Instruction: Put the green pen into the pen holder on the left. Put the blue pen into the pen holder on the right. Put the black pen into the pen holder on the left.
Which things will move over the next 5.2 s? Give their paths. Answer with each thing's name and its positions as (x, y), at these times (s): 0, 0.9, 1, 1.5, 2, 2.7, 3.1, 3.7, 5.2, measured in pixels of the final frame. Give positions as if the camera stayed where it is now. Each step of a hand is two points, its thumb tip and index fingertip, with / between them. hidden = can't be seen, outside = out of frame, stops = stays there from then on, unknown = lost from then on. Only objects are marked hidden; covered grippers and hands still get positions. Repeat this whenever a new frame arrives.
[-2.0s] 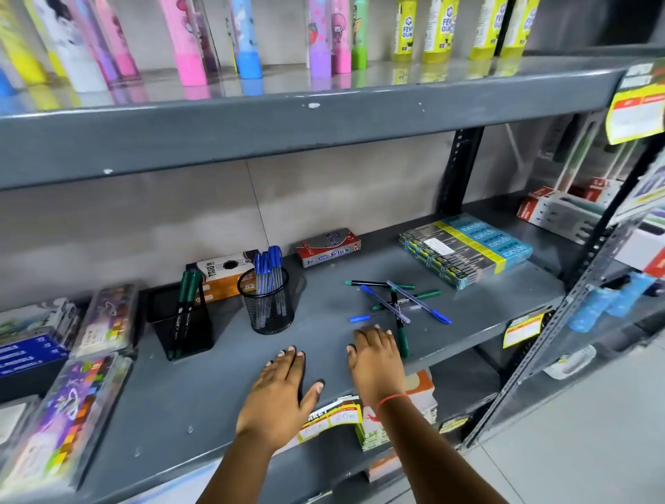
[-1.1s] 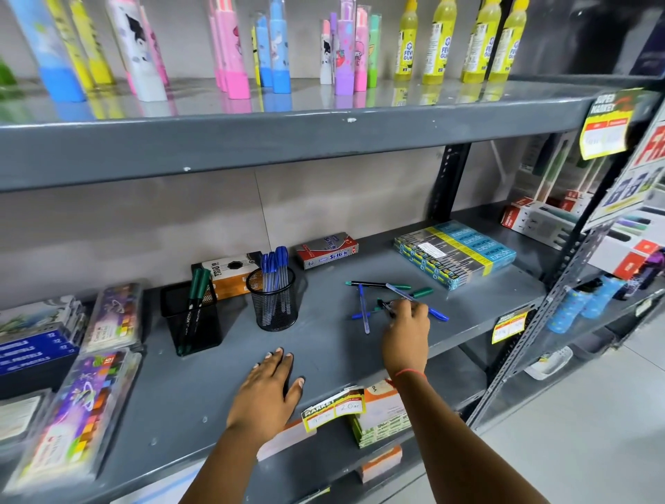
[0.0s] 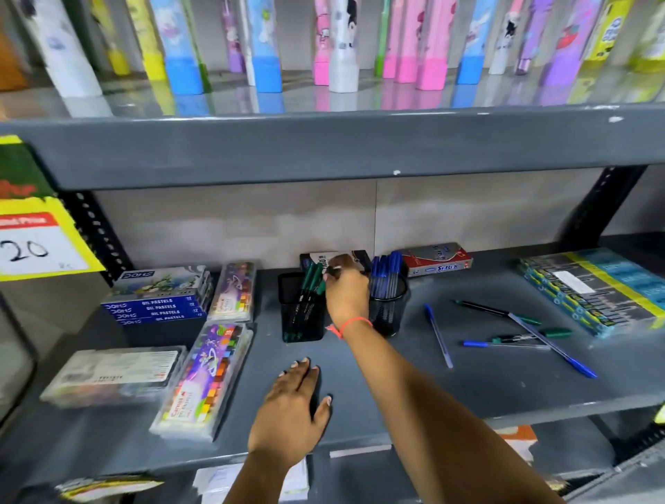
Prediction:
blue ballpoint pen: (439, 336) (427, 343) (425, 341) (447, 268) (391, 293) hidden hidden hidden hidden
blue ballpoint pen: (504, 345) (504, 345) (504, 345) (504, 345) (504, 345) (415, 346) (417, 275) (367, 292) (367, 292)
green-capped pen: (531, 336) (531, 336) (531, 336) (531, 336) (531, 336) (531, 336) (531, 336) (531, 336) (452, 328)
right hand: (332, 273)/(330, 265) (436, 358)/(439, 347) (433, 356)/(439, 345) (438, 280)/(434, 287) (430, 280)/(420, 288) (415, 347)/(416, 333) (435, 233)/(437, 223) (444, 300)/(434, 287) (456, 334)/(462, 331)

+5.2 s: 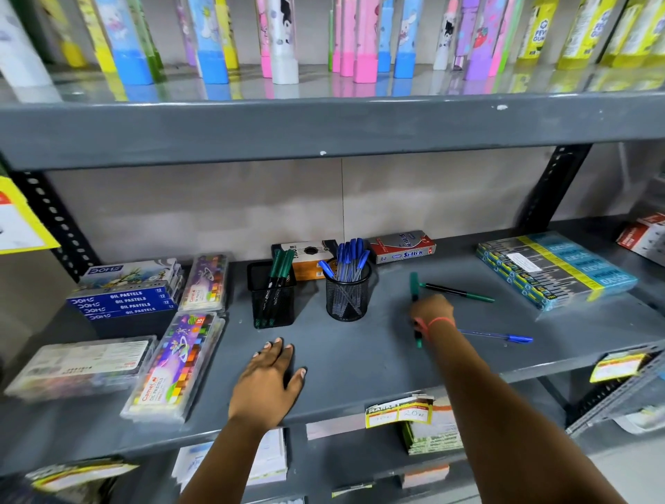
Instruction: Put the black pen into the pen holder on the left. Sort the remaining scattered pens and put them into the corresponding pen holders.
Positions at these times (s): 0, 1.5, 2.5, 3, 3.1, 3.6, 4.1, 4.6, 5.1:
blue ballpoint pen: (496, 336) (504, 338) (369, 233) hidden hidden hidden hidden hidden hidden
black pen with green cap: (457, 292) (457, 292) (457, 292) (457, 292) (458, 291) (412, 305) (398, 359) (368, 237) (287, 263)
left hand: (302, 363)/(290, 335) (289, 363)/(277, 338) (289, 359)/(276, 334) stops
right hand: (416, 312)/(423, 310) (450, 326)/(464, 321) (382, 229)/(389, 199) (406, 278)/(411, 265) (415, 297)/(422, 278) (426, 310)/(423, 299) (409, 329)/(409, 312) (366, 248)/(398, 207) (302, 266)/(307, 226)

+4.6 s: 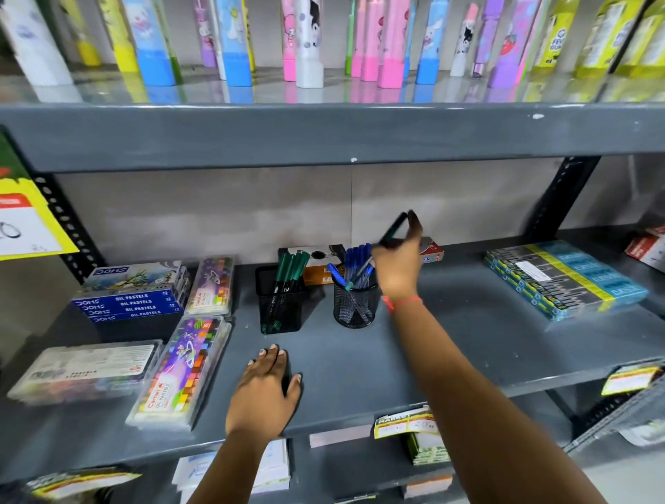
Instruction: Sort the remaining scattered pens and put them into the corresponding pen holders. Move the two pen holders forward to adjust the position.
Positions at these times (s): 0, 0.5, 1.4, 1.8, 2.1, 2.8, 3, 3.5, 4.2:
black pen with green cap: (380, 244) (297, 269) (297, 275) (294, 286) (294, 286) (294, 286) (294, 286) (294, 286) (295, 279)
left hand: (297, 367)/(283, 341) (297, 367)/(282, 339) (297, 366)/(282, 338) (297, 367)/(282, 339) (297, 367)/(282, 339) (298, 367)/(282, 339) (297, 367)/(282, 339) (296, 367)/(278, 339) (305, 312)/(253, 305)
right hand: (377, 255)/(411, 214) (312, 272)/(317, 231) (307, 252)/(304, 238) (313, 255)/(312, 242) (356, 253)/(354, 231) (330, 276)/(337, 274) (338, 261)/(347, 267) (402, 281)/(407, 269) (332, 310)/(374, 278)

